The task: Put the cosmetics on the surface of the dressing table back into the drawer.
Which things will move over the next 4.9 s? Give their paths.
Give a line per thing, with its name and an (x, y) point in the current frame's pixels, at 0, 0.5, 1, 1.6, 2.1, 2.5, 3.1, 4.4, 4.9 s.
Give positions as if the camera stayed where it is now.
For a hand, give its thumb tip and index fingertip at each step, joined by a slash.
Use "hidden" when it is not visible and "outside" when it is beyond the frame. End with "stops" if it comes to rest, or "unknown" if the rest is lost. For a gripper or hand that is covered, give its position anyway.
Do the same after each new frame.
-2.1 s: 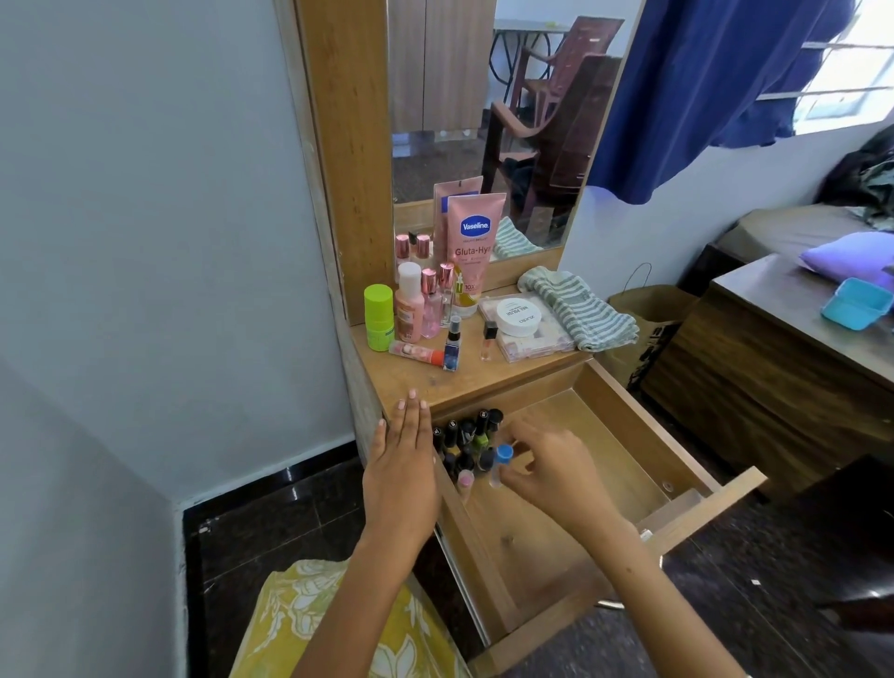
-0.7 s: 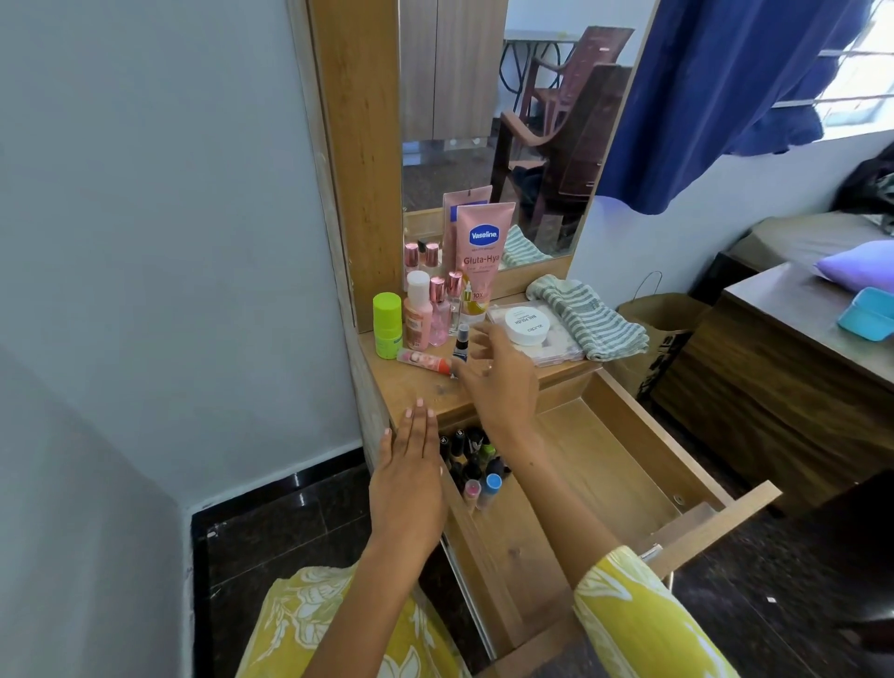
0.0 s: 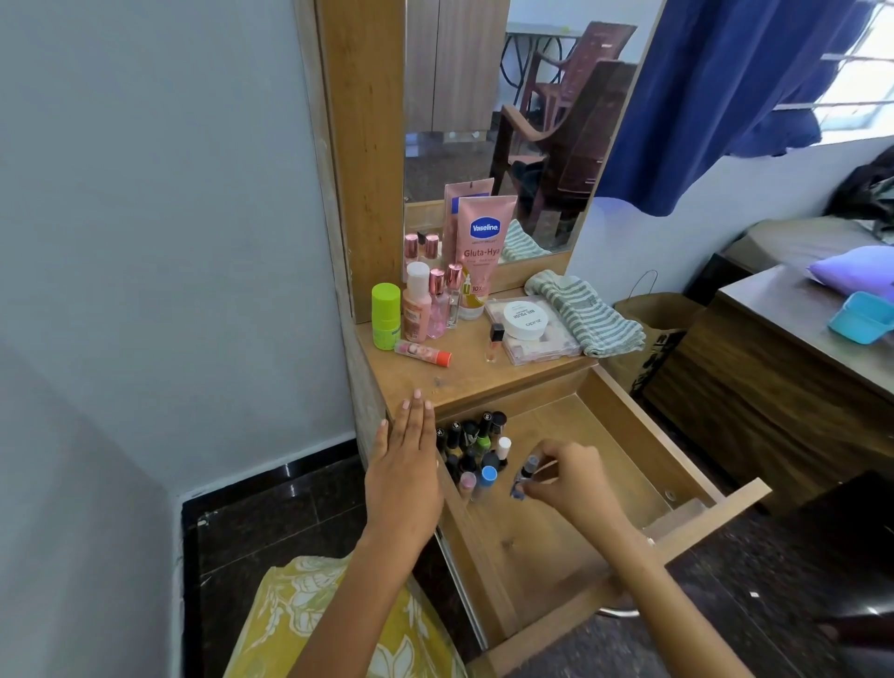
lilac lip balm tube with blue cap: (485, 482) (485, 482) (507, 515) (504, 518) (490, 489) stops
small dark blue spray bottle: (525, 475) (500, 480) stops
pink lip balm tube with orange cap: (423, 352) (423, 352) (423, 352) (423, 352) (423, 352) (423, 352) (423, 352) (517, 472) (518, 472)
left hand: (428, 444)/(421, 387) (429, 446)/(422, 390) (440, 439)/(425, 387) (441, 438)/(424, 387) (443, 438)/(425, 387) (443, 438)/(423, 388) (441, 438)/(422, 386) (442, 439)/(424, 388) (460, 432)/(446, 381)
right hand: (517, 493)/(526, 476) (496, 482)/(500, 446) (519, 521)/(516, 507) (504, 518)/(507, 511) (495, 494)/(490, 498) (488, 483)/(489, 491) (467, 387)/(467, 381) (531, 495)/(523, 477) (490, 362)/(498, 319)

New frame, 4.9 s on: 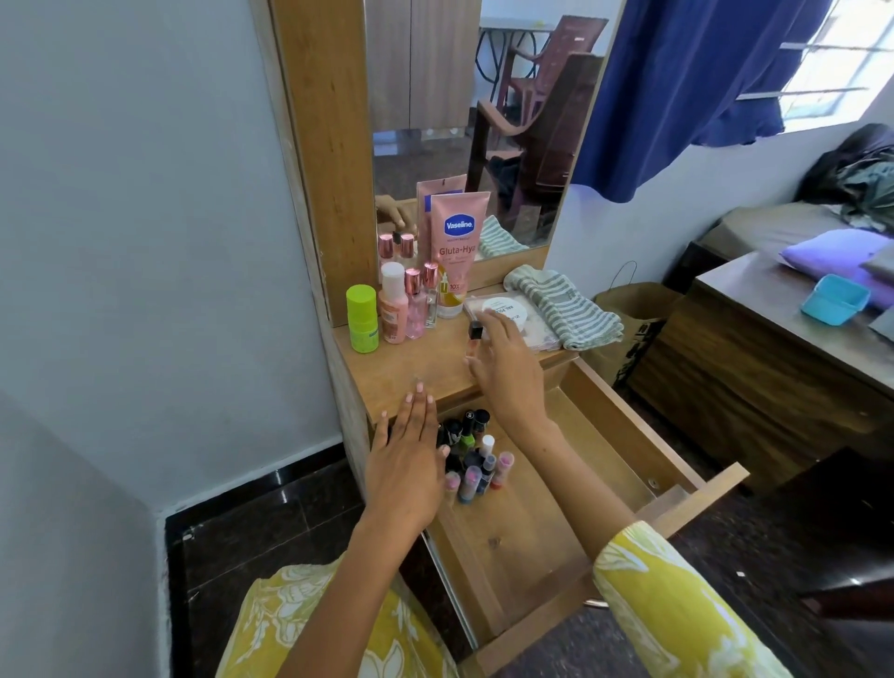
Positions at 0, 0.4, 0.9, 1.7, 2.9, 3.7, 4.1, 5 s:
small clear vial with black cap: (474, 338) (512, 411) (516, 459) stops
lime green roll-on bottle: (363, 319) (363, 319) (363, 319) (363, 319) (487, 474) (472, 516) stops
pink bottle with white cap: (394, 303) (394, 303) (394, 303) (394, 303) (394, 303) (394, 303) (395, 293) (541, 472)
left hand: (441, 433)/(425, 382) (443, 435)/(425, 380) (442, 436)/(424, 382) (441, 435)/(425, 382) (491, 456)/(481, 404) (392, 352)/(387, 325) (402, 300)/(398, 263) (499, 494)/(496, 442)
right hand: (469, 361)/(476, 317) (510, 417)/(513, 397) (513, 474)/(509, 459) (540, 427)/(517, 417) (483, 496)/(491, 466) (508, 463)/(494, 451) (478, 421)/(478, 417) (526, 461)/(543, 420)

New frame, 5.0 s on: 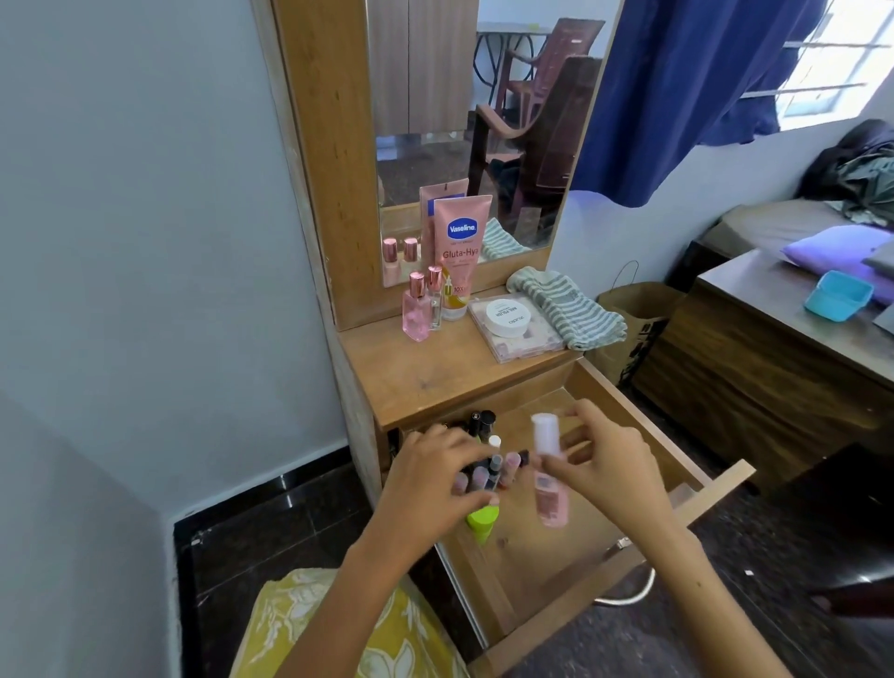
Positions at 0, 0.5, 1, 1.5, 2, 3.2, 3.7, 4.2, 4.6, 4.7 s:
pink bottle with white cap: (549, 471) (537, 443) (534, 458) (529, 455) (534, 439) stops
pink perfume bottle with metallic cap: (416, 310) (416, 310) (416, 310) (416, 310) (416, 310) (452, 383) (531, 453) (513, 497) stops
left hand: (507, 494)/(503, 443) (500, 517)/(504, 488) (503, 514)/(505, 489) (499, 512)/(502, 488) (474, 406)/(468, 395) (463, 386)/(458, 372) (504, 425)/(490, 372) (442, 437)/(427, 379) stops
right hand: (533, 461)/(549, 420) (530, 436)/(543, 430) (532, 462)/(543, 449) (535, 468)/(540, 452) (531, 432)/(541, 427) (479, 419)/(487, 376) (532, 474)/(537, 451) (505, 508)/(519, 511) (547, 464)/(545, 458) (519, 420)/(527, 422)

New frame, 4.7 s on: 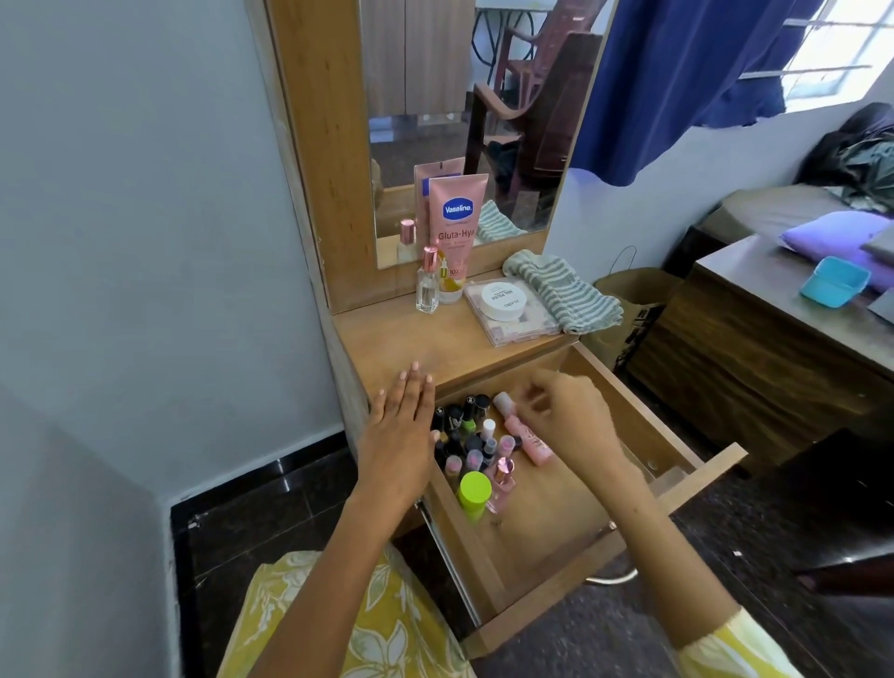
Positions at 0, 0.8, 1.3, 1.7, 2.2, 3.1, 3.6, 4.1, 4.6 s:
clear perfume bottle with metallic cap: (427, 281) (430, 280) (460, 326) (545, 437) (527, 464) stops
pink Vaseline lotion tube: (454, 233) (454, 233) (454, 233) (454, 233) (454, 233) (454, 233) (454, 259) (471, 357) (500, 416)
left hand: (435, 418)/(426, 362) (432, 418)/(425, 360) (433, 418)/(425, 360) (432, 418)/(423, 362) (432, 420)/(423, 362) (447, 411)/(435, 355) (452, 399)/(428, 347) (421, 404)/(399, 343) (497, 441)/(472, 404)
right hand: (513, 403)/(521, 405) (418, 295)/(441, 264) (453, 329)/(473, 299) (535, 437)/(548, 416) (527, 478)/(529, 452) (463, 264)/(462, 209) (460, 238)/(465, 226) (530, 342)/(535, 333) (507, 441)/(478, 380)

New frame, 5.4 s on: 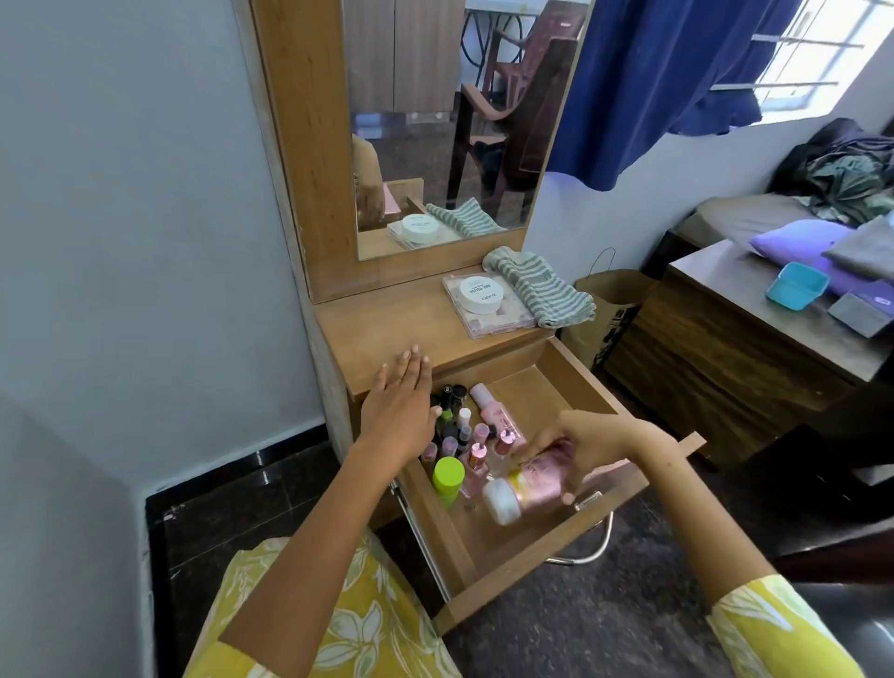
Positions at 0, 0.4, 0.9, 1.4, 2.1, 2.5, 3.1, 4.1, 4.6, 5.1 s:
pink Vaseline lotion tube: (535, 484) (519, 497) (503, 504) (510, 489) stops
round white cream jar: (481, 294) (481, 294) (481, 294) (481, 294) (480, 291) (428, 312) (413, 318) stops
flat clear plastic box: (490, 308) (490, 308) (490, 308) (490, 308) (490, 308) (490, 308) (476, 307) (545, 398) (526, 391) (533, 396)
right hand: (565, 501)/(518, 467) (538, 495)/(513, 481) (524, 502)/(508, 488) (513, 433)/(500, 414) (480, 326)/(486, 295) (421, 329)/(443, 313) (455, 360)/(476, 331) (539, 417)/(561, 397) (527, 422)/(538, 395) (433, 347)/(417, 324)

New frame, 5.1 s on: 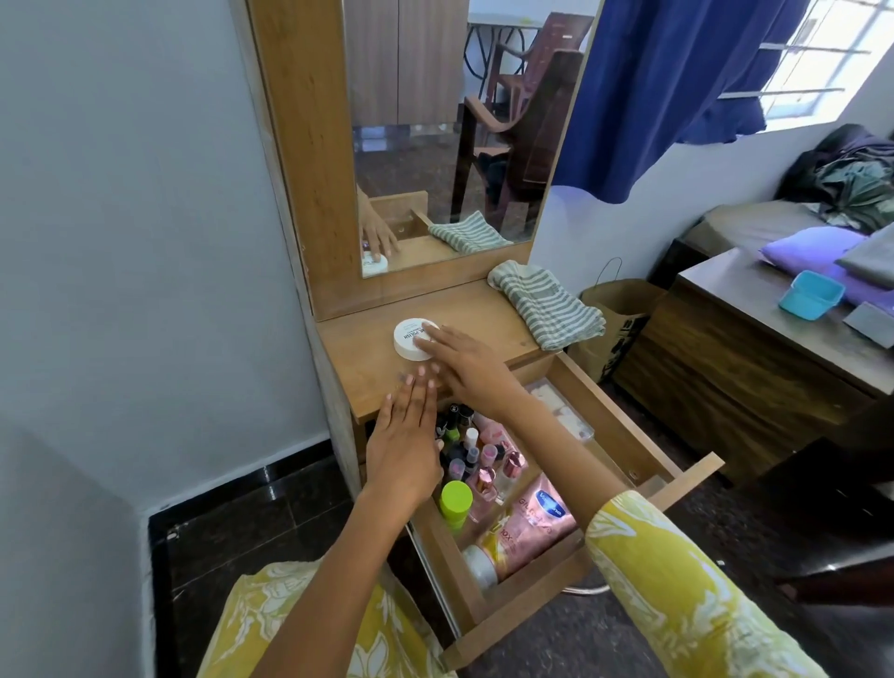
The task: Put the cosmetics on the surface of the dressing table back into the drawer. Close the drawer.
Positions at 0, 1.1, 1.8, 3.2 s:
round white cream jar: (415, 338) (596, 461) (589, 483) (589, 483)
wooden drawer with metal handle: (534, 488) (534, 488) (534, 488) (504, 447)
left hand: (436, 428)/(426, 368) (435, 429)/(424, 369) (437, 423)/(426, 370) (525, 546)/(519, 494)
right hand: (439, 366)/(422, 342) (543, 507)/(550, 463) (534, 512)/(539, 464) (524, 535)/(534, 475)

